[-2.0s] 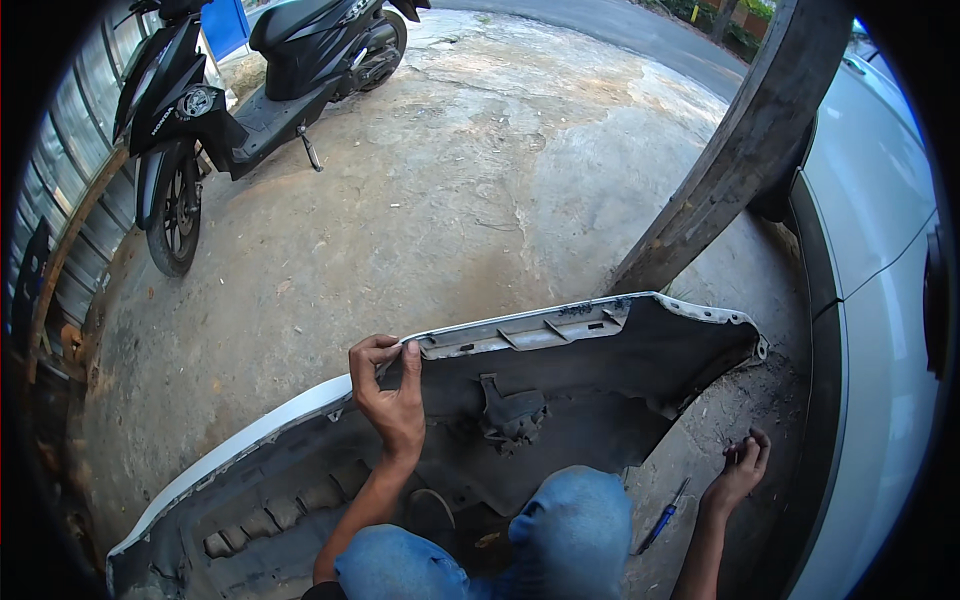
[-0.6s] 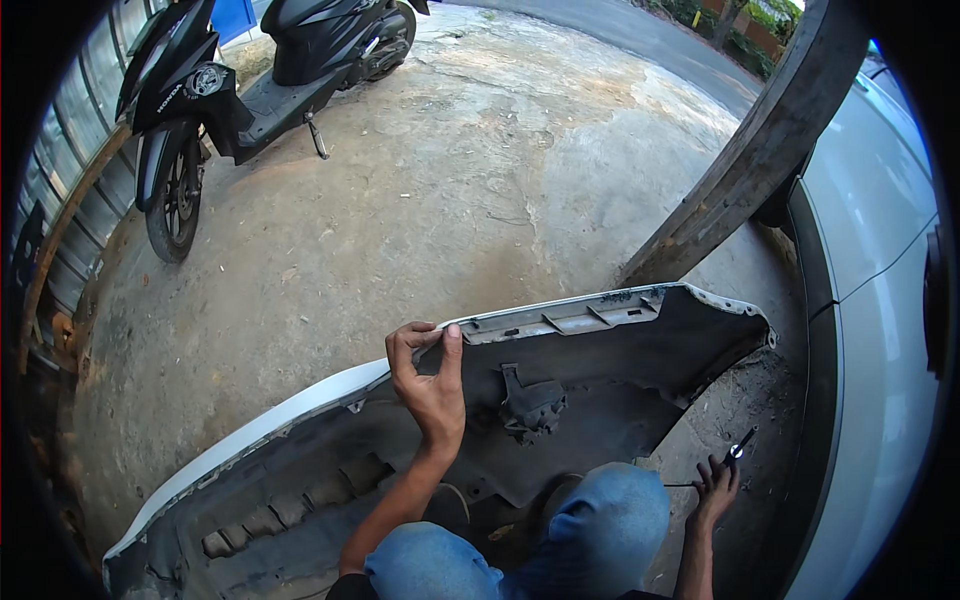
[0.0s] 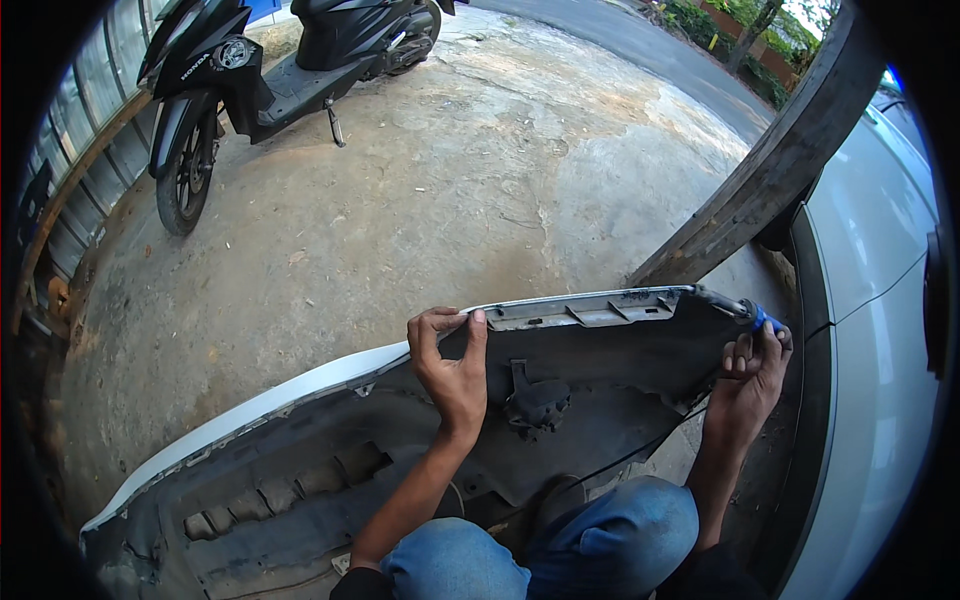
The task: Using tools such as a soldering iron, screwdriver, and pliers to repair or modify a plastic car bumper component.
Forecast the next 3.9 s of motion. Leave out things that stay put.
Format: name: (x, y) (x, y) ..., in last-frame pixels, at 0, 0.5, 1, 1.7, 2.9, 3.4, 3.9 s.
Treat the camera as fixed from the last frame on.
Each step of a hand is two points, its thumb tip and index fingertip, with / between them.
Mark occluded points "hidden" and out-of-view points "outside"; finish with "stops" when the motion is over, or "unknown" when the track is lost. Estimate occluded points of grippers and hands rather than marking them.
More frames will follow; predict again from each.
blue soldering iron: (759, 318) (677, 240) (629, 128) (567, 266) (532, 278) (521, 289) (499, 303)
white plastic car bumper: (435, 420) (430, 422) (424, 422) (416, 422) hidden (406, 421) (402, 421)
right hand: (775, 332)/(772, 329) (713, 241)/(688, 228) (694, 115)/(674, 120) (615, 238)/(607, 224) (603, 246)/(601, 231) (587, 261)/(603, 240) (568, 280)/(593, 250)

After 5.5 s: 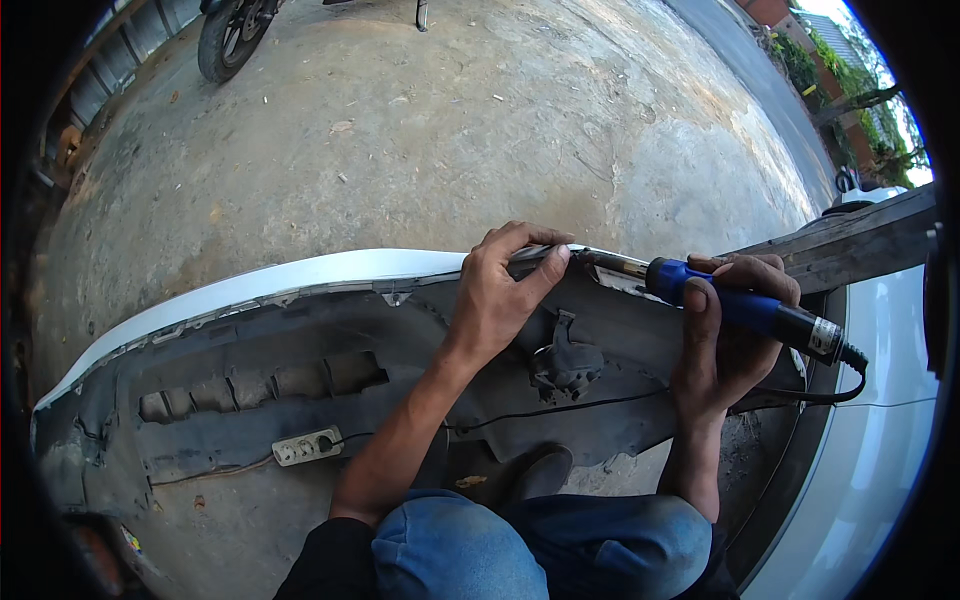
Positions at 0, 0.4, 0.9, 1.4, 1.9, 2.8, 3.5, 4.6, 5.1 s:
blue soldering iron: (687, 285) (683, 285) (687, 282) (684, 277) (679, 279) (679, 282) (684, 283) (686, 284) (685, 305)
right hand: (675, 284)/(731, 260) (668, 287)/(726, 263) (678, 279)/(732, 254) (676, 275)/(728, 247) (672, 279)/(721, 250) (674, 284)/(719, 257) (681, 285)/(729, 261) (698, 289)/(735, 262) (693, 320)/(733, 299)

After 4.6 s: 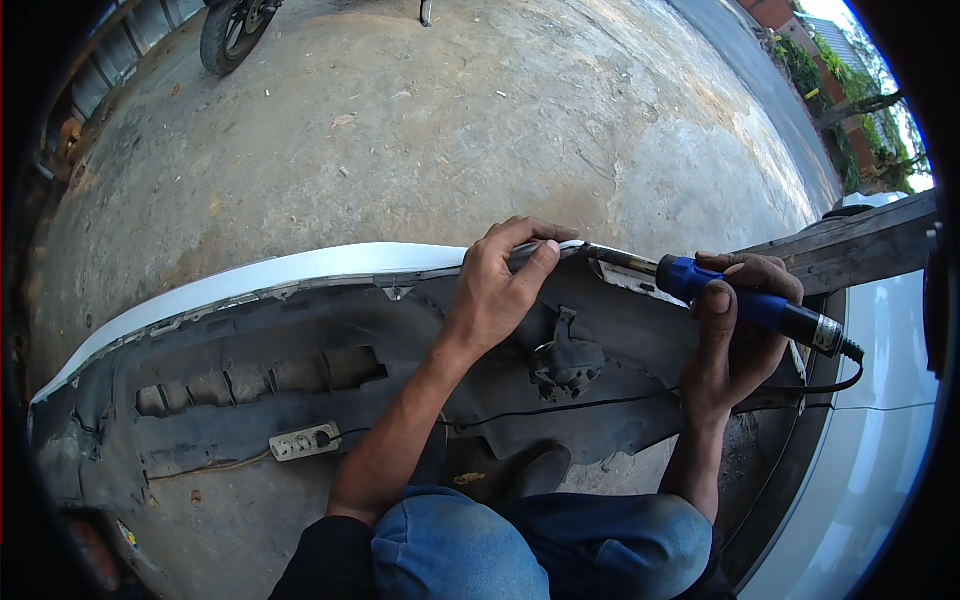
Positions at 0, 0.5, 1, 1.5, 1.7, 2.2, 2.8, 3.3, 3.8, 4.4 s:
blue soldering iron: (691, 282) (690, 303) (688, 314) (683, 314) (685, 314) (685, 314) (682, 317) (682, 317) (708, 316) (704, 310)
left hand: (554, 246)/(565, 238) (565, 250)/(566, 241) (565, 250)/(566, 239) (563, 253)/(566, 240) (562, 252)/(563, 238) (561, 253)/(564, 240) (562, 252)/(564, 240) (562, 253)/(564, 240) (564, 253)/(563, 239) (576, 260)/(564, 241)
right hand: (703, 287)/(740, 261) (699, 318)/(738, 298) (700, 331)/(731, 315) (699, 338)/(725, 321) (702, 338)/(726, 322) (700, 337)/(726, 321) (703, 344)/(723, 321) (703, 344)/(720, 322) (749, 338)/(753, 324) (744, 326)/(746, 311)

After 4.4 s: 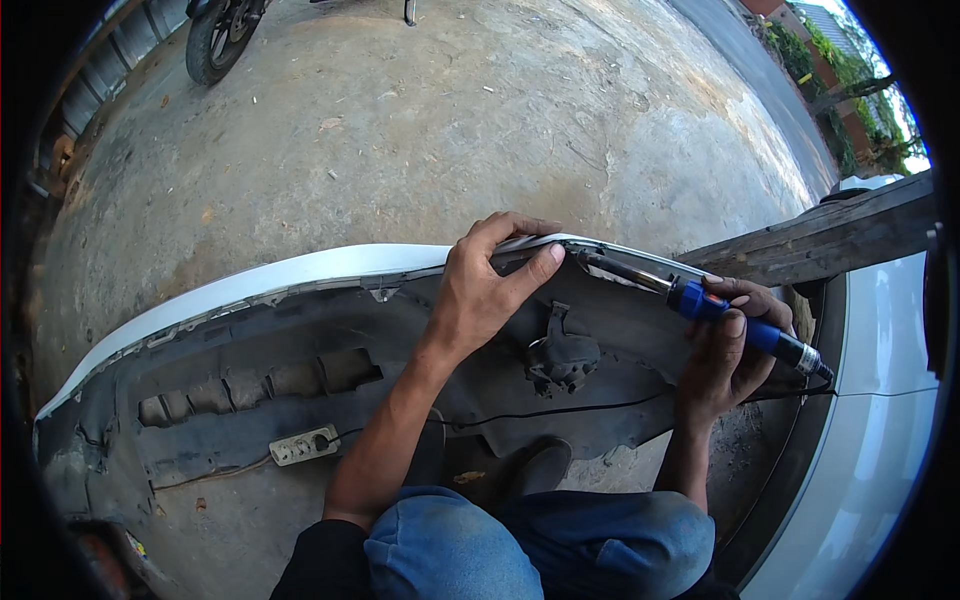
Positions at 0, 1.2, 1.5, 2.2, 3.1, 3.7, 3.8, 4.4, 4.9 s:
blue soldering iron: (694, 301) (691, 300) (687, 299) (689, 295) (690, 283) (692, 273) (691, 272) stops
left hand: (561, 254)/(549, 235) (558, 247)/(548, 237) (554, 246)/(546, 235) (554, 245)/(548, 236) (543, 239)/(549, 234) stops
right hand: (737, 317)/(740, 301) (730, 314)/(739, 297) (733, 317)/(733, 298) (733, 316)/(734, 297) (732, 292)/(740, 270) (731, 277)/(741, 259) (730, 275)/(741, 255) (728, 268)/(742, 248) (737, 264)/(740, 245)

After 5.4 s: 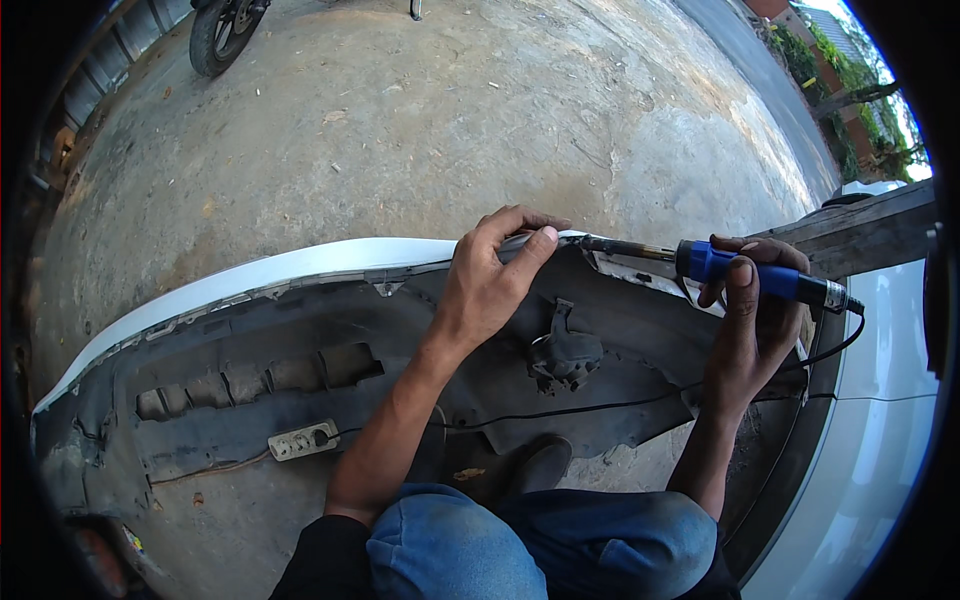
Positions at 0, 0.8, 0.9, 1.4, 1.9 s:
left hand: (551, 232)/(558, 232) (550, 235)/(557, 231) (552, 235)/(559, 231) (568, 270)/(556, 231) (580, 263)/(555, 232)

